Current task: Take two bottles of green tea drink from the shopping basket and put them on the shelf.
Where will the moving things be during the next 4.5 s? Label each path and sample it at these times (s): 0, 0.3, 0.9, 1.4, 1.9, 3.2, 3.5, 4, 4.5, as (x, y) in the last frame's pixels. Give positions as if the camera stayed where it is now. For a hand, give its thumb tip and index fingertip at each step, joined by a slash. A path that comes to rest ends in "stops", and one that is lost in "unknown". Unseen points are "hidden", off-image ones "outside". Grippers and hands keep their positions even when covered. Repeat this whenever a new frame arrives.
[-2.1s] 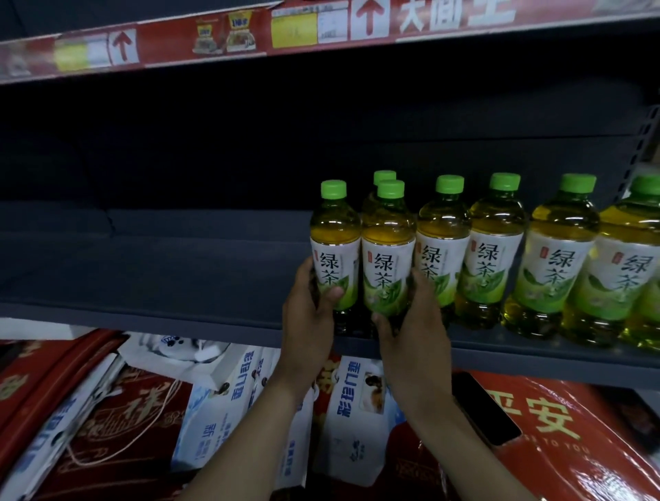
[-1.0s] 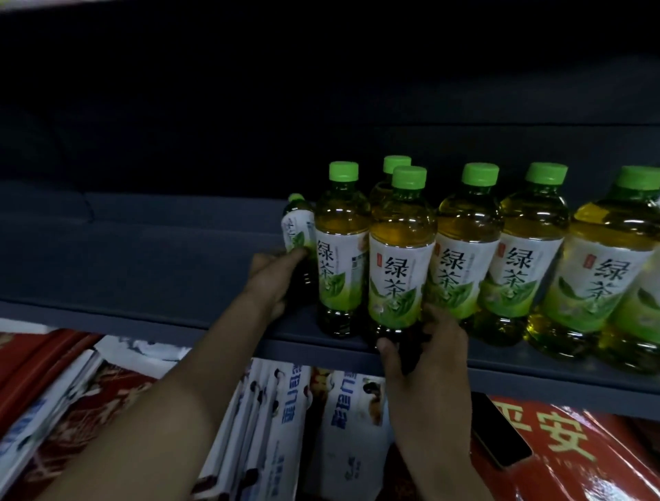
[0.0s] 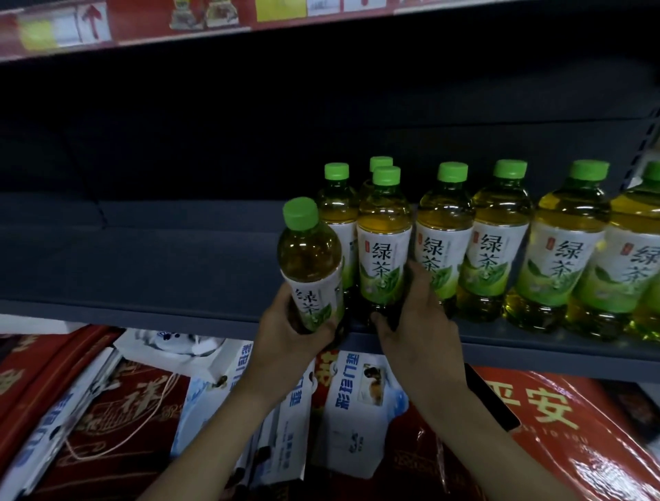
small green tea bottle: (311, 273) (331, 251) (328, 240) (330, 238) (331, 237) hidden hidden hidden (332, 242)
small green tea bottle: (443, 240) (443, 240) (443, 240) (443, 240) (439, 240) hidden hidden hidden (480, 188)
left hand: (336, 322)/(328, 284) (346, 300)/(326, 267) (349, 296)/(322, 268) (348, 301)/(324, 262) (349, 302)/(327, 259) outside outside unknown
right hand: (374, 312)/(407, 258) (369, 307)/(410, 250) (364, 286)/(415, 239) (403, 293)/(433, 257) (429, 299)/(463, 261) outside outside outside outside/(101, 416)

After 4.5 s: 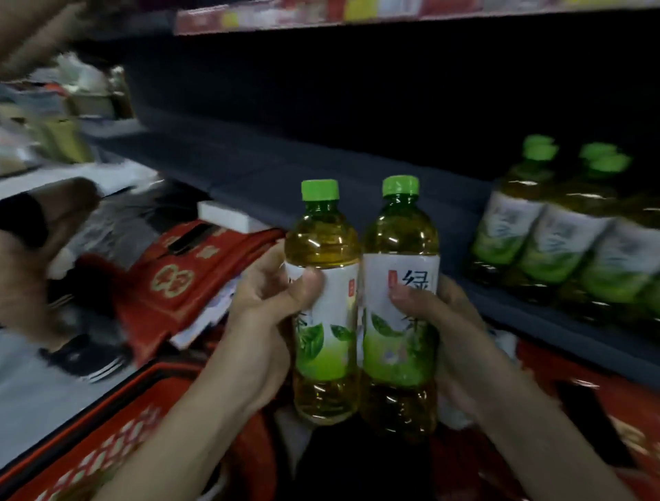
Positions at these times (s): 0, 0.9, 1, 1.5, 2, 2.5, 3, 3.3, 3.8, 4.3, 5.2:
small green tea bottle: (323, 302) (639, 260) (634, 260) (629, 257) (629, 247) stops
small green tea bottle: (400, 305) outside outside outside outside stops
left hand: (323, 286)/(325, 257) outside/(625, 215) outside/(619, 219) (618, 308)/(607, 238) (617, 295)/(595, 240) (617, 291)/(597, 254) (621, 289)/(607, 256) (484, 285)/(473, 270) outside outside outside
right hand: (382, 307)/(375, 269) outside outside (656, 323)/outside outside (659, 307)/outside (658, 310)/outside (571, 309)/(597, 271) (119, 426)/(123, 411) outside outside

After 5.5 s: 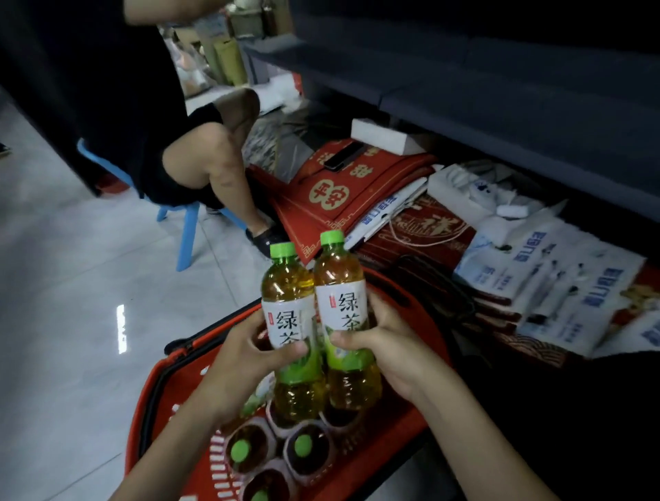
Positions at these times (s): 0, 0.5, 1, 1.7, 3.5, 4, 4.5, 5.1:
small green tea bottle: (292, 331) outside hidden hidden hidden hidden hidden hidden
small green tea bottle: (345, 320) outside hidden hidden hidden hidden hidden hidden
small green tea bottle: hidden hidden hidden hidden hidden (312, 396) (261, 379) (264, 382)
left hand: (309, 349)/(303, 310) outside unknown
right hand: (329, 343)/(334, 291) outside unknown

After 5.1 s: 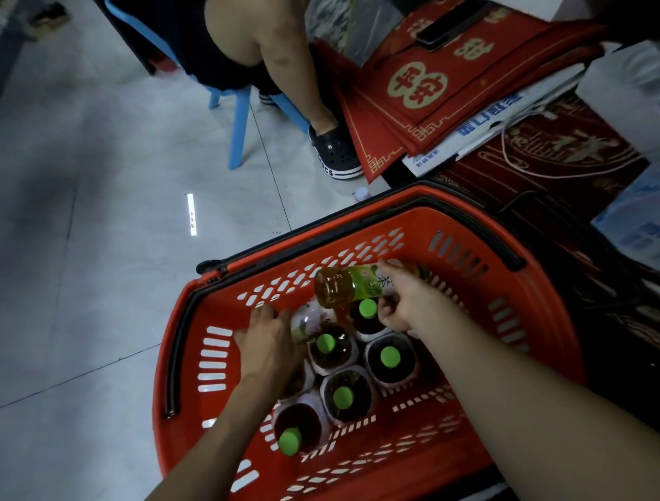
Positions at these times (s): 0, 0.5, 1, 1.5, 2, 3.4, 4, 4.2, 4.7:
small green tea bottle: (305, 322) (293, 343) hidden hidden hidden hidden hidden hidden hidden
small green tea bottle: (369, 282) (384, 265) outside hidden hidden hidden hidden hidden hidden
left hand: (303, 339)/(290, 314) (310, 367)/(298, 352) outside/(534, 238) unknown
right hand: (372, 257)/(375, 277) (394, 229)/(376, 250) outside unknown

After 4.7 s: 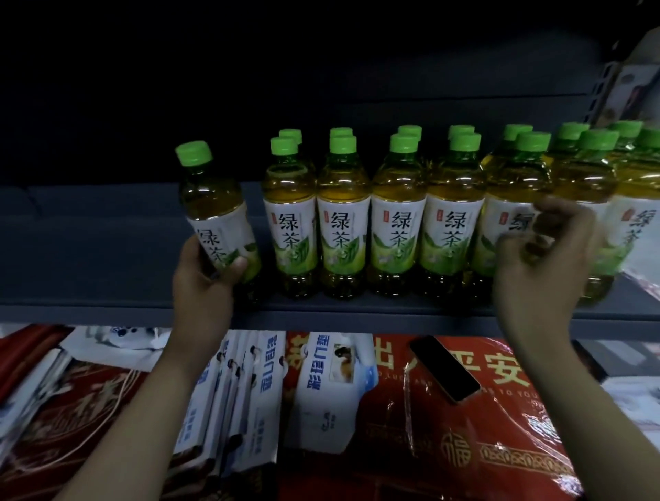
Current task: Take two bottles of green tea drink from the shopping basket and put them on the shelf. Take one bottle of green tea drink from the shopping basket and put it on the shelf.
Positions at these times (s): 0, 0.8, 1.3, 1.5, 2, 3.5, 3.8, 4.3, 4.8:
small green tea bottle: (220, 227) (240, 221) hidden hidden hidden hidden hidden hidden hidden
left hand: (243, 260)/(226, 230) (253, 261)/(241, 230) outside unknown
right hand: (512, 234)/(540, 205) (350, 290)/(349, 259) outside unknown

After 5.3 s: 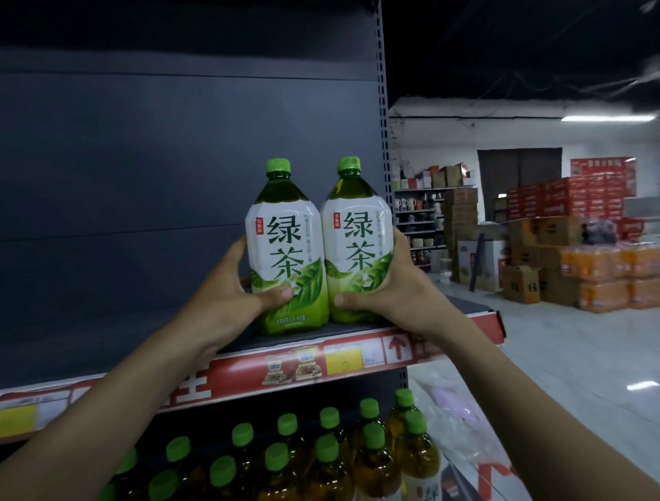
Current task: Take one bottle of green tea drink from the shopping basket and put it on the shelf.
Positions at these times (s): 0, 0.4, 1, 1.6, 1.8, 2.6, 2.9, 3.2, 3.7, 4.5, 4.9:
large green tea bottle: (286, 250) (347, 241) (358, 241) (371, 243) stops
large green tea bottle: (357, 244) (419, 237) (433, 236) hidden hidden hidden hidden hidden hidden (426, 240) (426, 240)
large green tea bottle: hidden hidden hidden hidden hidden hidden hidden hidden hidden outside (222, 255)
left hand: (297, 288)/(261, 227) (363, 283)/(328, 224) (373, 282)/(346, 231) outside/(90, 468) unknown
right hand: (337, 301)/(378, 226) (419, 294)/(424, 238) (432, 299)/(437, 246) outside/(168, 461) outside unknown

